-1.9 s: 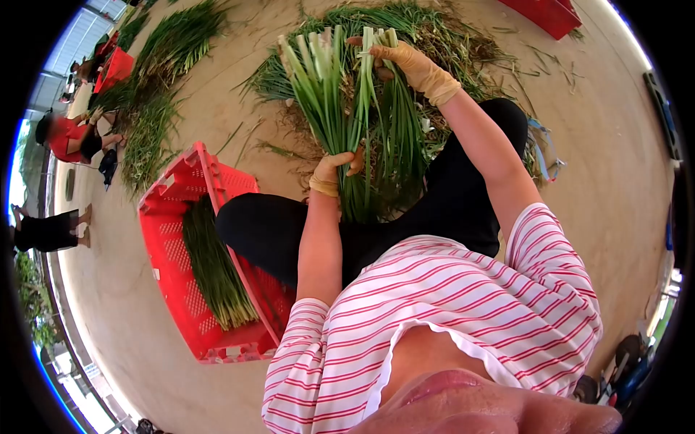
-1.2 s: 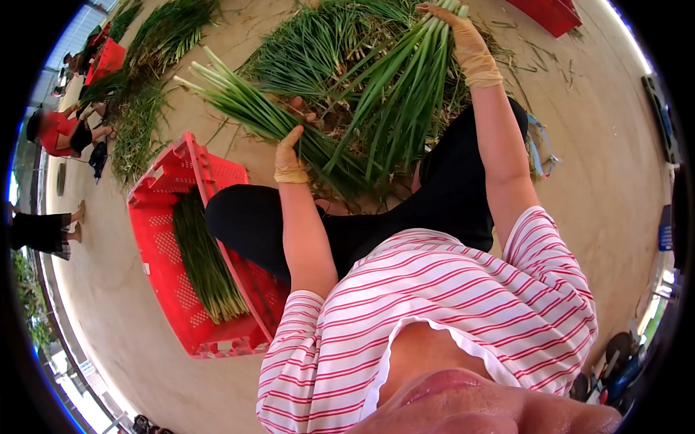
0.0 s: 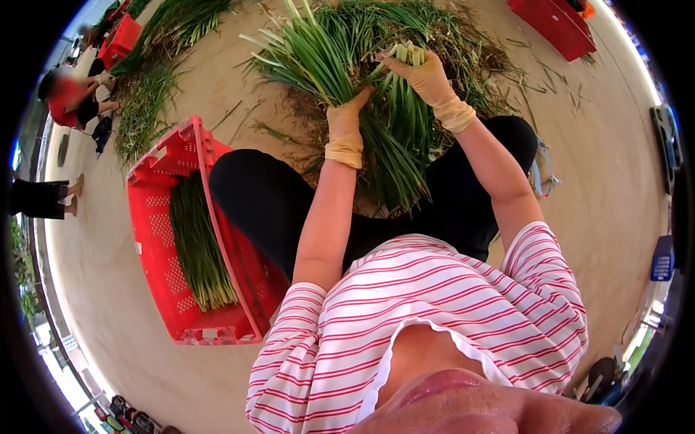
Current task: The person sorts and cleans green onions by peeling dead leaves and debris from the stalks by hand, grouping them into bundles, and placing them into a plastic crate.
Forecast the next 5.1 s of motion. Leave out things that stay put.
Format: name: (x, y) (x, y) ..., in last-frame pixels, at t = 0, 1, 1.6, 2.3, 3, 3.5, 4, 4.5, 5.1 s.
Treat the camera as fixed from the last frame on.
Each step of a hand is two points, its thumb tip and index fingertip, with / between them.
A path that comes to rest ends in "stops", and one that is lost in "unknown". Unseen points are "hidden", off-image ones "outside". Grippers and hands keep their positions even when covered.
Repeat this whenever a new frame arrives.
loose bunch of green onions: (345, 100) (315, 104) (328, 108) (340, 119) (338, 114) (314, 117) (324, 118) (297, 123) (339, 102)
bundle of green onions with aligned white ends: (408, 103) (412, 118) (430, 107) (407, 116) (396, 113) (405, 111) (431, 104) (425, 101) (397, 131)
left hand: (370, 91)/(366, 85) (331, 89)/(333, 88) (355, 131)/(356, 113) (349, 135)/(352, 128) (358, 140)/(363, 127) (320, 122)/(332, 110) (326, 128)/(344, 116) (312, 114)/(318, 111) (356, 109)/(358, 110)
right hand: (386, 61)/(383, 56) (382, 80)/(374, 76) (411, 32)/(402, 33) (381, 49)/(378, 54) (382, 46)/(376, 53) (418, 33)/(405, 33) (426, 36)/(413, 31) (425, 37)/(417, 34) (363, 92)/(363, 89)

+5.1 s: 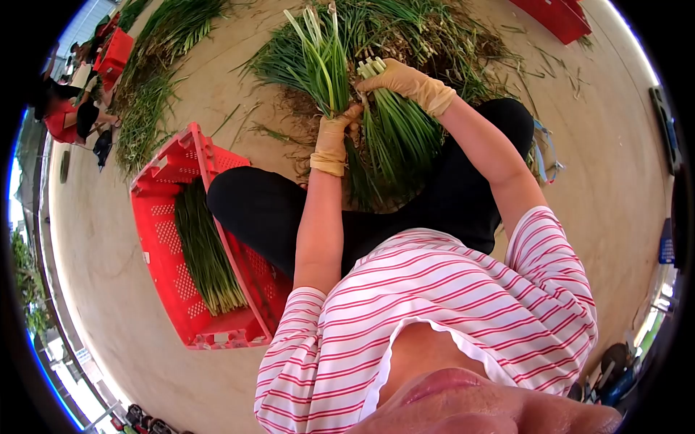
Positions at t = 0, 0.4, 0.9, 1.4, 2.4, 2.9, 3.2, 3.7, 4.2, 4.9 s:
loose bunch of green onions: (335, 100) (306, 109) (332, 102) (294, 117) (342, 101) (342, 99) (342, 102) (325, 103) (315, 104) (307, 104)
bundle of green onions with aligned white ends: (395, 125) (400, 131) (412, 102) (427, 84) (413, 114) (412, 111) (412, 109) (429, 85) (451, 79) (421, 108)
left hand: (352, 106)/(355, 106) (319, 98)/(327, 99) (354, 121)/(357, 120) (299, 116)/(302, 116) (355, 121)/(355, 112) (351, 120)/(349, 109) (347, 126)/(352, 118) (339, 116)/(338, 118) (326, 111)/(320, 132) (299, 112)/(308, 137)
right hand: (358, 88)/(358, 85) (360, 103)/(361, 98) (383, 42)/(374, 34) (436, 15)/(428, 9) (360, 70)/(366, 64) (365, 68)/(370, 62) (372, 62)/(377, 58) (415, 27)/(417, 25) (474, 11)/(478, 10) (389, 54)/(378, 51)

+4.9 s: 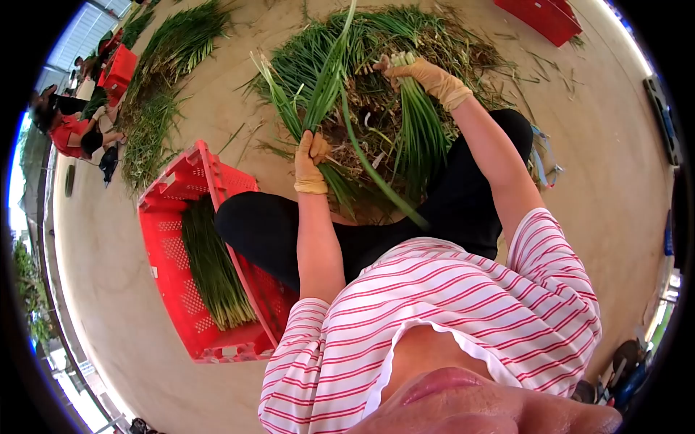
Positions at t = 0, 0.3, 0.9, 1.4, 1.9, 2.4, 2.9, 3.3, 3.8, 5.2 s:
loose bunch of green onions: (311, 122) (320, 120) (317, 121) (285, 115) (287, 82) (228, 127) (309, 107) (331, 96) (301, 94) (307, 104)
bundle of green onions with aligned white ends: (419, 122) (399, 121) (402, 110) (418, 120) (389, 146) (397, 135) (401, 129) (391, 127) (422, 113) (434, 105)
left hand: (303, 130)/(312, 154) (318, 131)/(325, 156) (328, 127)/(338, 129) (291, 104)/(301, 101) (305, 86)/(296, 87) (231, 105)/(236, 109) (323, 98)/(328, 94) (355, 111)/(349, 110) (313, 101)/(330, 97) (311, 117)/(318, 115)
right hand: (386, 71)/(376, 68) (371, 83)/(356, 79) (378, 54)/(372, 45) (381, 99)/(378, 94) (358, 147)/(360, 140) (358, 129)/(359, 124) (353, 112)/(354, 109) (347, 91)/(343, 82) (406, 57)/(393, 57) (410, 46)/(399, 38)

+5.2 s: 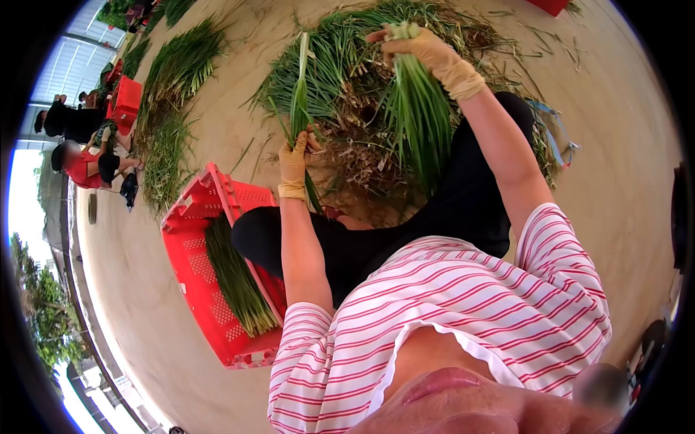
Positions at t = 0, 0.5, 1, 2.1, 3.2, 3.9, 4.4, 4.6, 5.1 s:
loose bunch of green onions: (299, 119) (293, 126) (313, 120) hidden hidden hidden hidden hidden hidden
bundle of green onions with aligned white ends: (419, 103) (406, 104) (408, 110) (430, 70) (336, 121) (333, 119) (339, 121) (332, 126) (314, 134)
left hand: (304, 132)/(312, 128) (300, 134)/(310, 135) (313, 134)/(325, 134) (377, 225)/(397, 207) (370, 159)/(375, 145) (367, 158)/(370, 141) (375, 160)/(375, 145) (358, 152)/(366, 142) (340, 147)/(347, 135)
right hand: (382, 46)/(371, 39) (385, 40)/(379, 45) (373, 56)/(362, 52) outside (326, 97)/(326, 85) (384, 91)/(386, 98) (342, 119)/(350, 112) (364, 113)/(362, 115) (452, 110)/(440, 114)

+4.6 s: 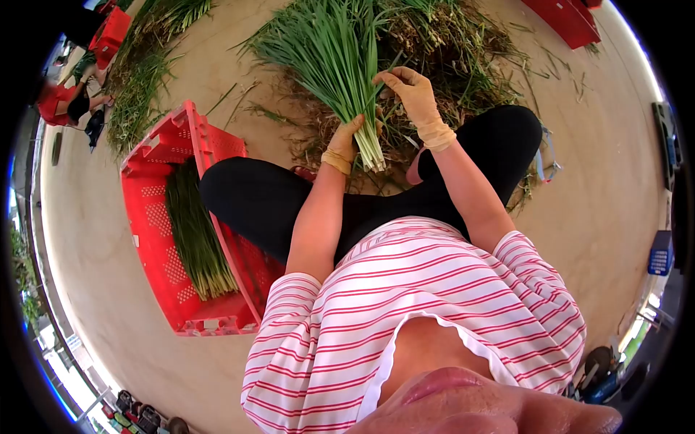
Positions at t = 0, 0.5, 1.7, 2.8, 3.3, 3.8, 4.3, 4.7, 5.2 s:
bundle of green onions with aligned white ends: (341, 81) (317, 86) (300, 85) (330, 63) (340, 56) (349, 60) (344, 68) (345, 66) (352, 73)
left hand: (364, 115)/(371, 107) (343, 106)/(351, 96) (329, 105)/(339, 79) (355, 119)/(360, 102) (353, 124)/(363, 104) (357, 125)/(367, 105) (358, 120)/(365, 104) (361, 117)/(362, 106) (361, 122)/(361, 109)
right hand: (384, 76)/(380, 78) (488, 101)/(473, 100) (371, 162)/(370, 133) (401, 18)/(397, 23) (419, 1)/outside (421, 2)/outside outside (418, 4)/(414, 6) outside

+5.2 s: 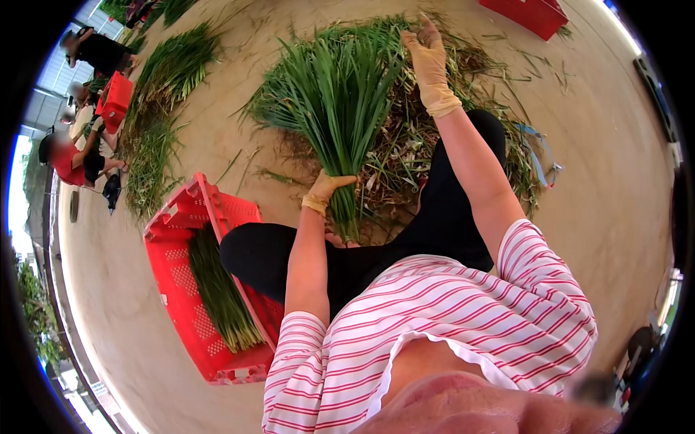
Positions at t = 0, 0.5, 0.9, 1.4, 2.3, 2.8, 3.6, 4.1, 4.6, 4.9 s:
bundle of green onions with aligned white ends: (338, 132) (351, 135) (350, 134) (344, 139) (341, 139) (342, 141) (350, 142) (360, 142) (365, 150) (363, 147)
left hand: (354, 177)/(352, 164) (361, 183)/(362, 172) (361, 183)/(360, 171) (359, 180)/(360, 173) (355, 181)/(360, 170) (355, 181)/(362, 168) (360, 180)/(360, 172) (366, 186)/(367, 174) stops
right hand: (412, 29)/(415, 22) (395, 38)/(396, 37) (401, 46)/(392, 49) (355, 99)/(354, 95) (347, 115)/(350, 116) (345, 124)/(352, 113) (347, 92)/(341, 84) (363, 67)/(356, 77) (340, 105)/(343, 107) (359, 70)/(361, 81)

